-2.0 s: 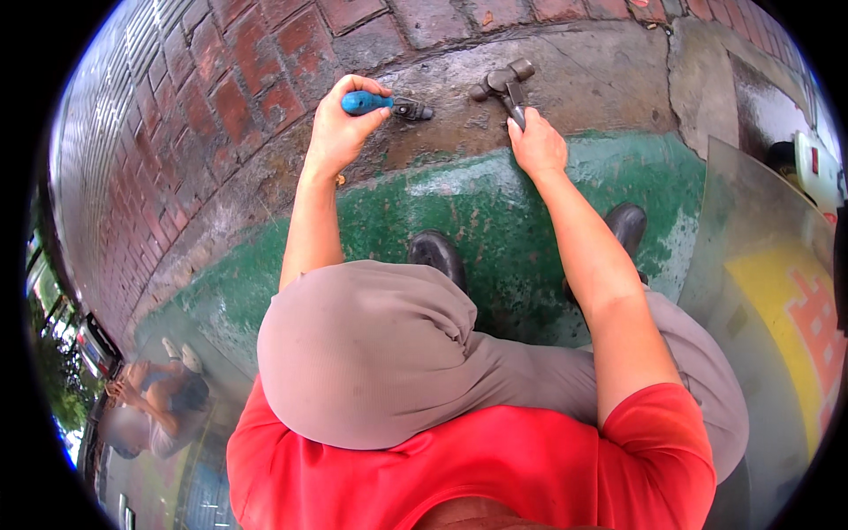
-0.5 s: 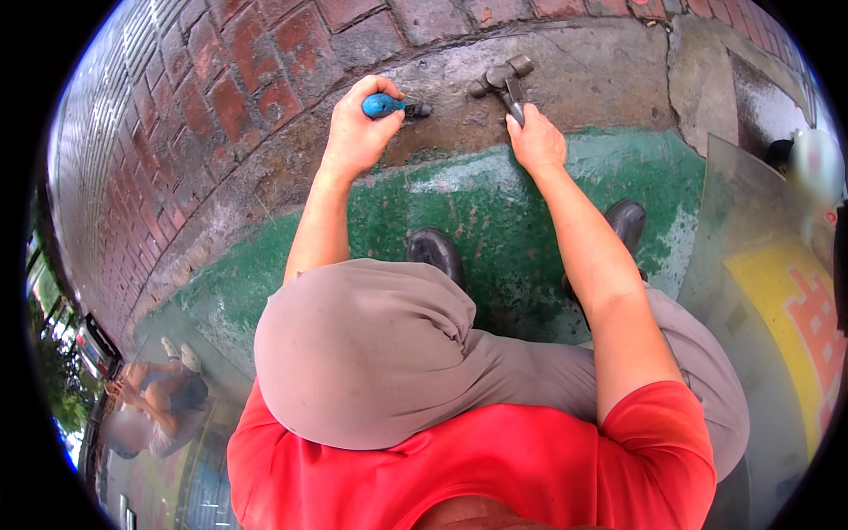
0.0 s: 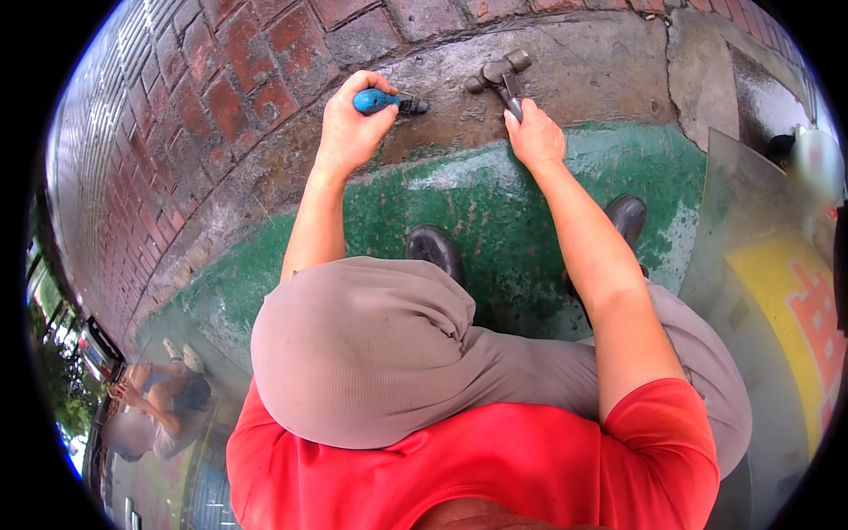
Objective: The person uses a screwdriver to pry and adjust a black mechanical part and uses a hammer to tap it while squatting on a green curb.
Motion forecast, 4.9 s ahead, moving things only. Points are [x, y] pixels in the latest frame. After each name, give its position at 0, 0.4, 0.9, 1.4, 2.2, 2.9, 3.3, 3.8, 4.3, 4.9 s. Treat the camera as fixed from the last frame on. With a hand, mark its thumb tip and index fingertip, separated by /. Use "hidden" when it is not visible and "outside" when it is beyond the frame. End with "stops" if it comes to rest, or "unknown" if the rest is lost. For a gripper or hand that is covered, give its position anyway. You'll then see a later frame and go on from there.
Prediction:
blue-handled screwdriver: [382, 102] [381, 100] [381, 100] [384, 98] [441, 106] [452, 92] [448, 92] [439, 90] [424, 102] [400, 158]
ball-peen hammer: [514, 109] [514, 108] [515, 108] [515, 109] [561, 84] [536, 132] [560, 134] [504, 133] [465, 146] [555, 106]

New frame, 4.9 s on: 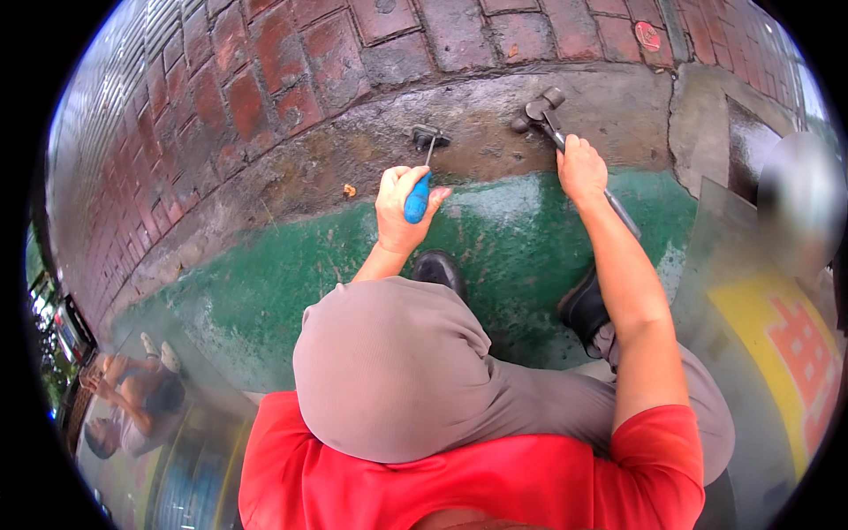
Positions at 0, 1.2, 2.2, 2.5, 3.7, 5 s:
blue-handled screwdriver: [423, 183] [443, 197] [450, 220] [450, 219] [459, 199] [468, 157]
small black mechanical part: [429, 136] [375, 160] [382, 190] [379, 189] [394, 186] [414, 147]
left hand: [447, 194]/[425, 168] [389, 181]/[380, 157] [406, 203]/[383, 184] [402, 194]/[387, 192] [363, 169]/[397, 171] [391, 144]/[381, 144]
right hand: [559, 152]/[570, 148] [450, 224]/[458, 219] [462, 235]/[464, 223] [462, 233]/[466, 222] [470, 214]/[476, 203] [479, 159]/[488, 146]

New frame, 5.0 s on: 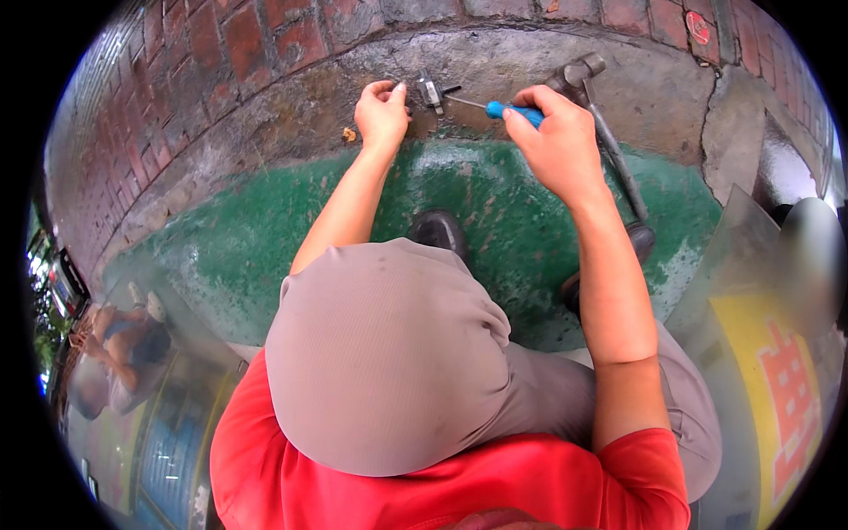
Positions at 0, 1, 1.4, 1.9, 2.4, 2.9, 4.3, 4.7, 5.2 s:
blue-handled screwdriver: [494, 110] [514, 104] [511, 102] [492, 106] [477, 107] [493, 106] [481, 99] stops
ball-peen hammer: [603, 129] [597, 119] [595, 115] [597, 105] [701, 205] [590, 133] [578, 146] [584, 144] [571, 155]
left hand: [404, 87]/[393, 87] [521, 105]/[517, 92] [520, 100]/[514, 87] [499, 97]/[496, 90] [482, 105]/[474, 102] [494, 104]/[485, 101] [483, 92]/[473, 90] stops
right hand: [508, 114]/[519, 102] [586, 128]/[609, 116] [587, 121]/[603, 120] [589, 109]/[604, 117] [627, 204]/[644, 166] [575, 165]/[580, 147] [566, 165]/[574, 142] [568, 171]/[582, 152] [567, 178]/[575, 163]

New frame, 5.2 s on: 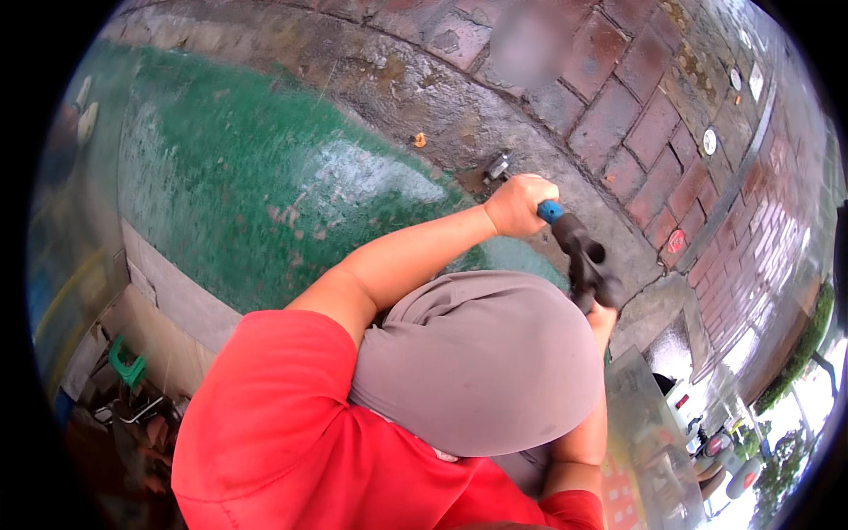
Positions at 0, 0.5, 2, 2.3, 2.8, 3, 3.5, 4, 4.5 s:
blue-handled screwdriver: [546, 208] [539, 205] [473, 200] [462, 217] [491, 236] [483, 225] [469, 214] [490, 242] [483, 244]
ball-peen hammer: [586, 285] [639, 301] [596, 263] stops
small black mechanical part: [497, 168] [497, 168] [497, 168] [497, 168] [497, 168] [497, 168] [497, 168] [497, 168] [479, 157]
left hand: [549, 209]/[547, 204] [545, 205]/[542, 199] [494, 213]/[484, 200] [484, 241]/[476, 215] [497, 261]/[511, 227] [494, 254]/[503, 228] [476, 227]/[476, 226] [458, 208]/[459, 157] [497, 135]/[497, 145]
right hand: [568, 294]/[575, 287] [598, 306]/[609, 311] [529, 226]/[531, 231] [482, 200]/[461, 210] [503, 211]/[486, 226] [496, 203]/[478, 219] [477, 195]/[461, 195] [502, 227]/[479, 222] [473, 254]/[464, 244]

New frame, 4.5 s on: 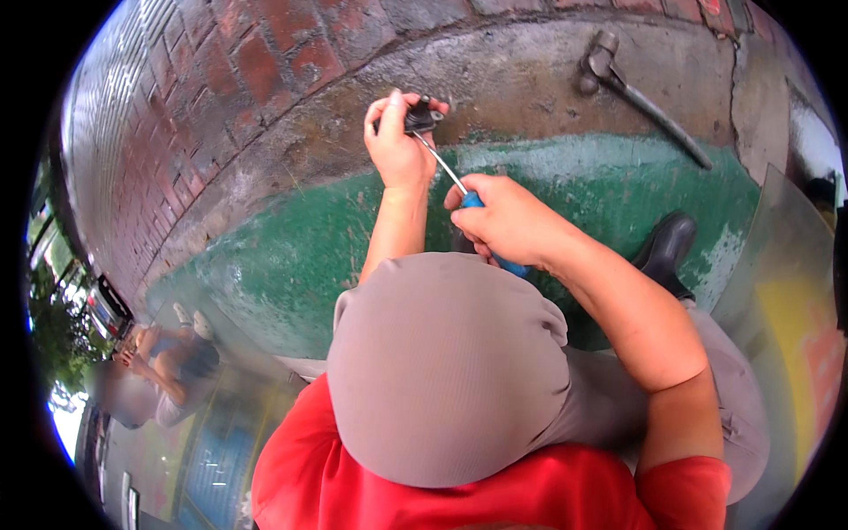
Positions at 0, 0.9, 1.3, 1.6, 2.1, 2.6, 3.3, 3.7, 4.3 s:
blue-handled screwdriver: [470, 199] [470, 202] [488, 192] [496, 190] [508, 179] [539, 132] [493, 149] [404, 102] [422, 78]
small black mechanical part: [419, 118] [419, 132] [414, 133] [418, 132] [442, 122] [466, 88] [453, 94] stops
left hand: [391, 96]/[403, 101] [378, 116]/[405, 120] [374, 119]/[405, 120] [377, 115]/[408, 120] [400, 100]/[430, 103] [463, 63]/[442, 67] [502, 162]/[488, 124] [421, 94]/[401, 80] [440, 78]/[428, 57]
right hand: [460, 221]/[454, 213] [456, 216]/[460, 210] [480, 189]/[471, 191] [490, 206]/[484, 189] [504, 198]/[504, 174] [547, 160]/[548, 124] [517, 150]/[519, 131] [632, 103]/[650, 86] [615, 100]/[628, 92]

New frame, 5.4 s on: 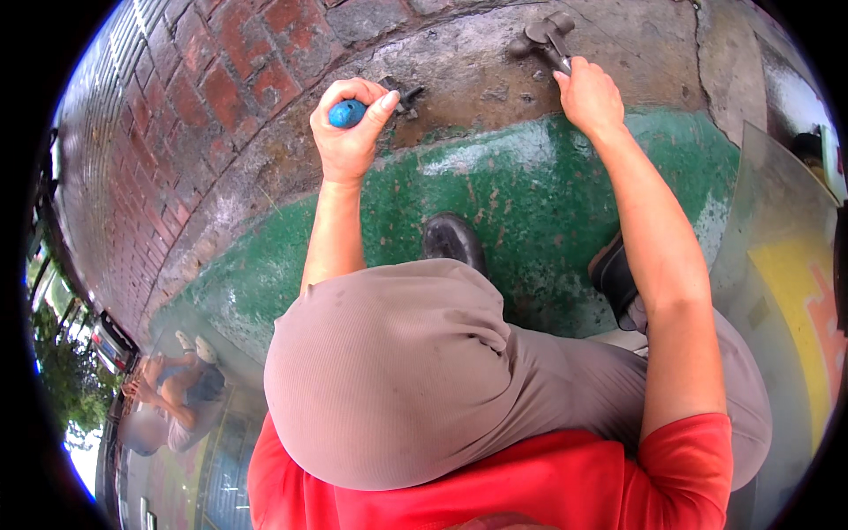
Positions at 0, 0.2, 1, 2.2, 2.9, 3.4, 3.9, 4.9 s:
blue-handled screwdriver: [352, 111] [350, 126] [350, 111] [345, 108] [344, 119] [346, 112] [367, 97] hidden
ball-peen hammer: [572, 73] [567, 73] [338, 109] [525, 108] [523, 109] [523, 112] [514, 114] [443, 128]
left hand: [391, 101]/[371, 103] [391, 114]/[369, 117] [389, 96]/[370, 79] [380, 96]/[359, 95] [376, 105]/[356, 104] [381, 96]/[363, 96] [400, 83]/[385, 87] [412, 95]/[405, 80]
right hand: [557, 75]/[574, 70] [537, 72]/[557, 68] [386, 131]/[377, 99] [508, 116]/[523, 109] [506, 120]/[520, 109] [503, 120]/[519, 110] [499, 125]/[510, 105] [444, 147]/[456, 114]

